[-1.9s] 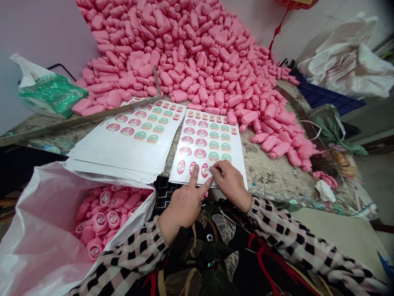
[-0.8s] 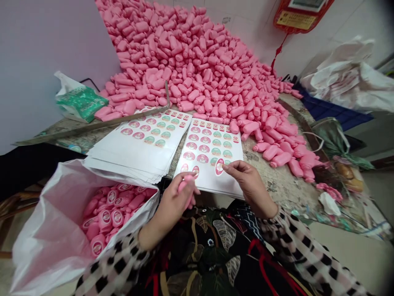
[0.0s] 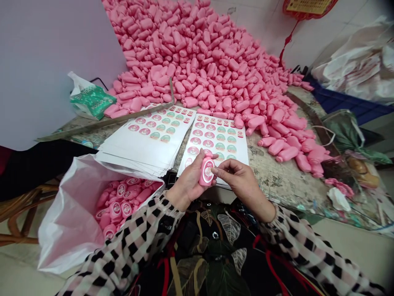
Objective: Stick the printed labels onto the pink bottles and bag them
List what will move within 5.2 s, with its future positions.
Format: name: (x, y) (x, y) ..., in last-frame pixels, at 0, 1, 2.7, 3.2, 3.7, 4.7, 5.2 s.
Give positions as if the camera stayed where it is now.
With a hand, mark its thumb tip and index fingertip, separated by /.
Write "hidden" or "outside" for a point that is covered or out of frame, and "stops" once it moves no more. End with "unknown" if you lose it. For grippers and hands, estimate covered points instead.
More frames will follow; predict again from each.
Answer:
pink plastic bottle: (206, 170) (207, 171) hidden (142, 189) hidden hidden hidden
pink plastic bottle: hidden hidden (297, 147) (297, 147) (296, 144) (193, 178) (196, 182)
oval pink label: (208, 171) (209, 173) hidden (140, 190) hidden hidden hidden
small thin metal blade: hidden hidden (247, 170) hidden hidden (212, 165) (205, 163)
right hand: (214, 169)/(218, 172) (213, 171)/(216, 174) (242, 170)/(242, 166) (280, 154)/(291, 152) (282, 148)/(296, 147) (213, 165)/(211, 165) (208, 163)/(208, 165)

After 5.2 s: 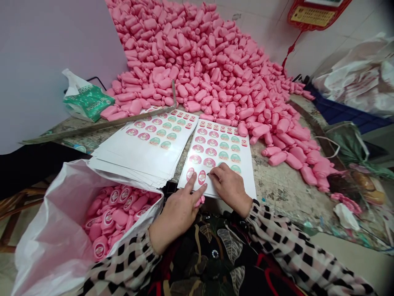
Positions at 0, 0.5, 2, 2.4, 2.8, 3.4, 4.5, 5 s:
pink plastic bottle: (201, 200) (199, 201) (204, 195) (206, 198) (207, 201) (214, 209) hidden hidden
pink plastic bottle: hidden hidden hidden hidden hidden hidden (277, 155) (245, 170)
oval pink label: (202, 177) (202, 177) (208, 189) (207, 190) (207, 192) (209, 198) hidden hidden
small thin metal blade: (209, 174) (209, 178) hidden hidden hidden (231, 194) hidden hidden
left hand: (198, 202)/(207, 185) (199, 202)/(209, 185) (201, 166)/(215, 171) (202, 168)/(218, 173) (202, 167)/(219, 174) (216, 216)/(222, 186) unknown
right hand: (212, 174)/(211, 176) (211, 178)/(209, 180) (214, 190)/(219, 192) (214, 192)/(217, 194) (213, 192)/(216, 193) (221, 195)/(223, 192) (277, 155)/(288, 153) (247, 175)/(247, 165)

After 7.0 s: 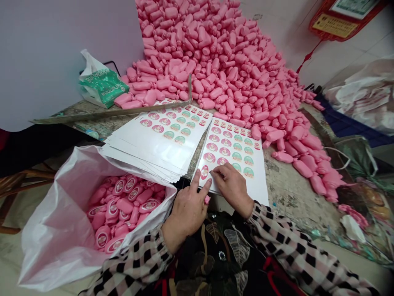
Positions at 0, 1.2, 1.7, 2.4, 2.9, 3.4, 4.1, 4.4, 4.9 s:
pink plastic bottle: (206, 199) (207, 200) (207, 201) (209, 190) (219, 197) (220, 181) (231, 175) (233, 176) (222, 181)
oval pink label: (204, 172) (205, 174) (211, 176) (230, 174) (241, 175) (241, 181) (231, 197) (232, 196) (243, 189)
left hand: (204, 198)/(211, 180) (204, 199)/(212, 179) (206, 200)/(212, 179) (226, 184)/(222, 179) (226, 180)/(228, 182) (239, 184)/(233, 177) (238, 187)/(241, 177) (238, 185)/(242, 179) (225, 157)/(234, 166)
right hand: (214, 172)/(213, 175) (209, 169)/(213, 174) (217, 173)/(221, 176) (238, 176)/(239, 177) (249, 179)/(247, 181) (250, 184)/(249, 187) (239, 195)/(239, 197) (240, 194)/(241, 197) (253, 191)/(252, 194)

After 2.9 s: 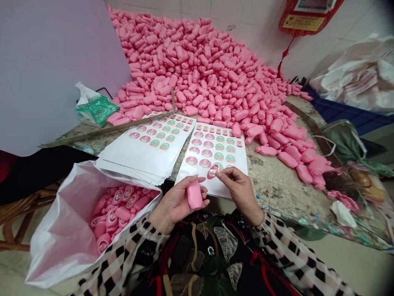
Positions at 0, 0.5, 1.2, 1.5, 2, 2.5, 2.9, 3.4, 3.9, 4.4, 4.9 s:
pink plastic bottle: (194, 194) (193, 179) (203, 172) (205, 173) (197, 179) (206, 185) (206, 185) (206, 186) (206, 186) (206, 190) (207, 192)
oval pink label: (213, 171) (214, 177) (208, 193) (210, 193) (214, 183) (209, 186) (208, 186) (208, 187) (208, 188) (208, 193) (209, 194)
left hand: (199, 178)/(204, 179) (209, 179)/(206, 174) (211, 183)/(213, 173) (211, 180)/(214, 175) (197, 156)/(209, 165) (209, 161)/(220, 170) (209, 161)/(220, 170) (209, 162)/(221, 170) (209, 161)/(221, 170) (210, 167)/(224, 176) (217, 205)/(220, 179)
right hand: (219, 174)/(220, 176) (221, 178)/(222, 182) (215, 191)/(217, 193) (215, 190)/(219, 193) (220, 184)/(222, 187) (215, 185)/(218, 188) (213, 187)/(217, 189) (213, 187)/(216, 189) (213, 187)/(216, 189) (214, 190)/(217, 193) (219, 191)/(224, 182)

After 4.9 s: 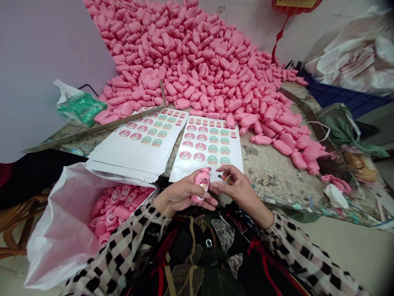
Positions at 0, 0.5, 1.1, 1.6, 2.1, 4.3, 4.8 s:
pink plastic bottle: (200, 186) (209, 187) (205, 182) hidden hidden hidden hidden
printed label sheet: (208, 150) (208, 150) (208, 150) (208, 150) (208, 150) (143, 133) (144, 135)
small thin metal blade: (222, 176) (224, 173) (235, 176) (243, 178) hidden hidden hidden
left hand: (210, 198)/(213, 172) (212, 170)/(222, 179) (203, 164)/(218, 166) unknown
right hand: (212, 184)/(217, 175) (219, 172)/(216, 182) (206, 189)/(209, 177) (237, 177)/(236, 177) (265, 144)/(260, 136) (230, 183)/(220, 175) (260, 146)/(261, 147)

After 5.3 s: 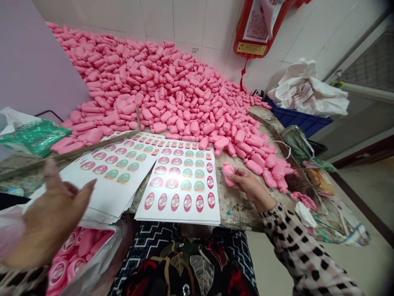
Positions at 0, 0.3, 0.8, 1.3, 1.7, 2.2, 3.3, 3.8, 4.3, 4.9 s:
pink plastic bottle: (229, 174) (201, 188) (205, 172) (207, 176) (206, 176) (206, 176) (205, 177) (206, 178) (206, 178) (191, 176)
oval pink label: (209, 168) (209, 168) (209, 168) (209, 168) (209, 168) (209, 168) (209, 168) (210, 168) (214, 160) (198, 176)
left hand: (104, 183)/(53, 165) (205, 176)/(208, 173) (206, 177)/(211, 169) (209, 180)/(212, 172) (209, 181)/(212, 172) (209, 181)/(213, 173) (208, 183)/(213, 175) (210, 184)/(216, 176) (210, 185)/(216, 175) (189, 157)/(203, 164)
right hand: (227, 174)/(226, 172) (204, 184)/(203, 179) (218, 163)/(217, 164) (217, 164)/(215, 165) (217, 165)/(216, 165) (217, 166)/(217, 168) (216, 166)/(217, 168) (212, 166)/(216, 168) (217, 159)/(221, 162) (201, 175)/(206, 178)

